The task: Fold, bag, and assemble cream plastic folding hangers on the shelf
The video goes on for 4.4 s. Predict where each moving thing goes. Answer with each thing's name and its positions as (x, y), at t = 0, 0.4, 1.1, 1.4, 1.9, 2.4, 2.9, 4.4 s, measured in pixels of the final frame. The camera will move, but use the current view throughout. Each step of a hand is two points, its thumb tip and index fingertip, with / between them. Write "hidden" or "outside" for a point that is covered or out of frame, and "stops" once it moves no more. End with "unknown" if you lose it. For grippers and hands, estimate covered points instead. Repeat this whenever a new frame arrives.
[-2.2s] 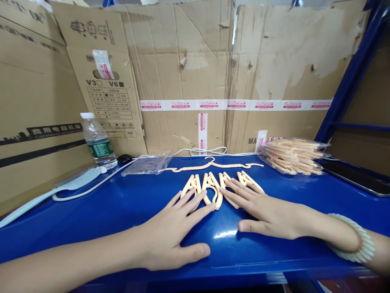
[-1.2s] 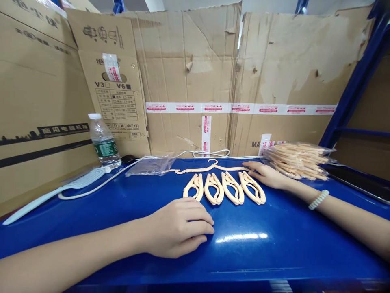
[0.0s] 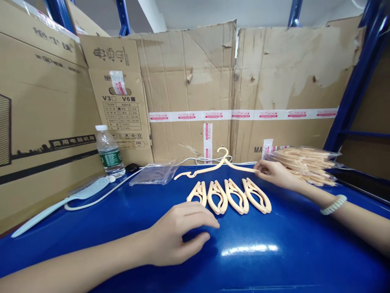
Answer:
cream plastic folding hanger: (223, 163) (229, 151) (217, 173) (217, 174) (219, 176) (217, 172) (224, 196) (223, 206)
left hand: (207, 236)/(223, 231) (190, 186)/(185, 176) (196, 196)/(195, 183) (196, 190)/(196, 189) (196, 192)/(197, 193) (196, 191)/(196, 189) (195, 188)/(193, 189) (208, 217)/(212, 196)
right hand: (254, 171)/(256, 172) (262, 171)/(266, 170) (256, 189)/(259, 185) (256, 191)/(255, 187) (260, 176)/(255, 176) (255, 180)/(247, 165) (257, 175)/(249, 172) (249, 246)/(223, 194)

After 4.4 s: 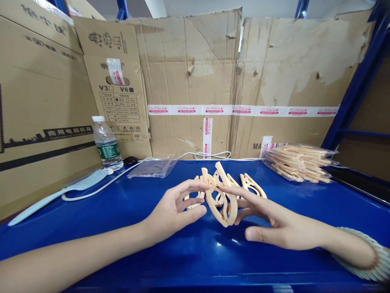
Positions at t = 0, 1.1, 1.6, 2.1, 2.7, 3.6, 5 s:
cream plastic folding hanger: (221, 198) (274, 182) (274, 188) (263, 184) (245, 166) stops
cream plastic folding hanger: (253, 187) (253, 187) (253, 187) (246, 182) (231, 166) stops
cream plastic folding hanger: (234, 191) (234, 191) (234, 191) (229, 185) (217, 166) stops
cream plastic folding hanger: (215, 191) (215, 191) (215, 191) (211, 183) (204, 165) stops
cream plastic folding hanger: (194, 194) (194, 194) (194, 194) (193, 184) (190, 165) stops
clear plastic bag: (152, 168) (152, 168) (152, 168) (152, 168) (152, 168) (202, 172) (236, 210)
left hand: (207, 208)/(211, 189) (204, 213)/(216, 205) (207, 217)/(213, 195) (223, 215)/(222, 191) (203, 178)/(206, 168) (195, 186)/(201, 190) (214, 217)/(219, 209)
right hand: (246, 236)/(222, 186) (265, 175)/(262, 175) (265, 203)/(257, 180) (243, 213)/(232, 186) (224, 178)/(221, 165) (252, 150)/(247, 139) (224, 215)/(208, 187)

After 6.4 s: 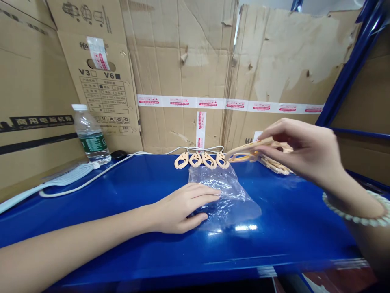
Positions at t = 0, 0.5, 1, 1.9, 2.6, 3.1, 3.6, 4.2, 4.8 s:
cream plastic folding hanger: (247, 152) (228, 192) (224, 175) (217, 182) stops
cream plastic folding hanger: (222, 160) (222, 160) (222, 160) (238, 164) (246, 153) (210, 206) (199, 190) (191, 176) (191, 179)
clear plastic bag: (222, 198) (219, 197) (220, 198) (219, 200) (220, 202) (217, 200) (213, 197) (210, 195) (217, 204)
left hand: (206, 216)/(224, 201) (206, 216)/(226, 194) (206, 216)/(227, 196) (199, 199)/(203, 206) (199, 196)/(203, 204) (200, 197)/(201, 202) (200, 198)/(202, 202) (197, 198)/(200, 204) (196, 204)/(203, 209)
right hand: (257, 148)/(261, 145) (230, 206)/(233, 213) (232, 188)/(222, 183) (250, 166)/(245, 167) (264, 156)/(261, 154) (221, 232)/(220, 234) (209, 213)/(198, 204) (202, 208)/(197, 204) (212, 160)/(203, 157)

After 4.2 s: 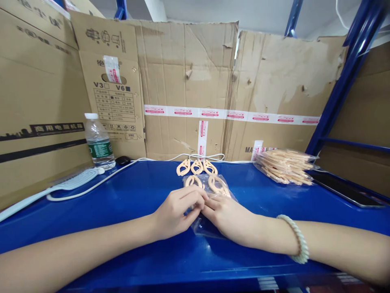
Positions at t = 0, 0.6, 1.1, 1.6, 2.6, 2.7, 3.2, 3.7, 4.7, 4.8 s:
cream plastic folding hanger: (210, 168) (210, 169) (234, 172) (234, 227) (218, 189) stops
cream plastic folding hanger: (197, 167) (197, 167) (197, 167) (197, 167) (197, 167) (199, 168) (223, 167) (225, 216) (195, 186) (195, 186)
clear plastic bag: (212, 202) (219, 211) (220, 211) (217, 208) (220, 207) (220, 207) (220, 208) (216, 205) (219, 207) (219, 207)
left hand: (200, 205)/(203, 211) (199, 211)/(205, 216) (199, 211)/(207, 216) (201, 206)/(215, 205) (198, 209)/(207, 217) (198, 208)/(206, 216) (197, 203)/(203, 203) (198, 199)/(200, 199) (195, 201)/(199, 203) (195, 202)/(200, 203)
right hand: (204, 215)/(199, 212) (213, 168)/(204, 165) (246, 168)/(241, 171) (276, 271)/(253, 258) (206, 166)/(194, 164) (206, 167)/(197, 164) (233, 160)/(229, 164) (249, 247)/(250, 258) (192, 168)/(181, 166) (192, 168)/(186, 169)

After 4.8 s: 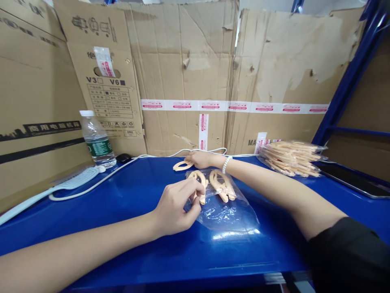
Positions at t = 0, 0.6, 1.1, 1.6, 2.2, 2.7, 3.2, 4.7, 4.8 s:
cream plastic folding hanger: (183, 165) (223, 154) (220, 199) (218, 183) hidden hidden hidden hidden hidden
clear plastic bag: (223, 203) (222, 204) (213, 200) (221, 200) (222, 191) (216, 190) (215, 190) (203, 174) (177, 160)
left hand: (197, 198)/(202, 199) (199, 200)/(201, 204) (199, 191)/(211, 193) (198, 197)/(210, 201) (194, 205)/(189, 212) (192, 193)/(187, 190) (186, 199)/(194, 193) (170, 143)/(169, 154) (158, 141)/(159, 145)
right hand: (193, 163)/(188, 164) (235, 153)/(232, 149) (229, 226)/(228, 230) (261, 189)/(241, 188) (251, 203)/(254, 203) (238, 186)/(248, 190) (236, 193)/(237, 191) (219, 138)/(223, 144) (192, 136)/(193, 139)

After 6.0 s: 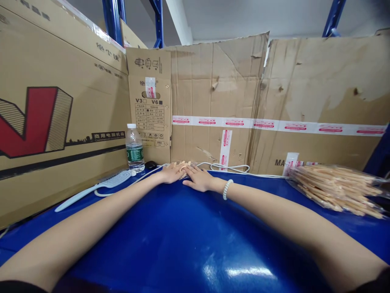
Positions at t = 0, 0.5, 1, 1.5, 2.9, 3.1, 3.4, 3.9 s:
clear plastic bag: (182, 169) (173, 169) stops
clear packet of cream folded hangers: (334, 177) (334, 177) (334, 177) (334, 177) (346, 172) (338, 170) (317, 165) (240, 179)
right hand: (181, 183)/(184, 168) (217, 205)/(211, 191) (248, 204)/(238, 198) (250, 205)/(239, 198) (341, 165)/(357, 169) (335, 162)/(347, 165) (315, 154)/(318, 159) (251, 170)/(248, 174)

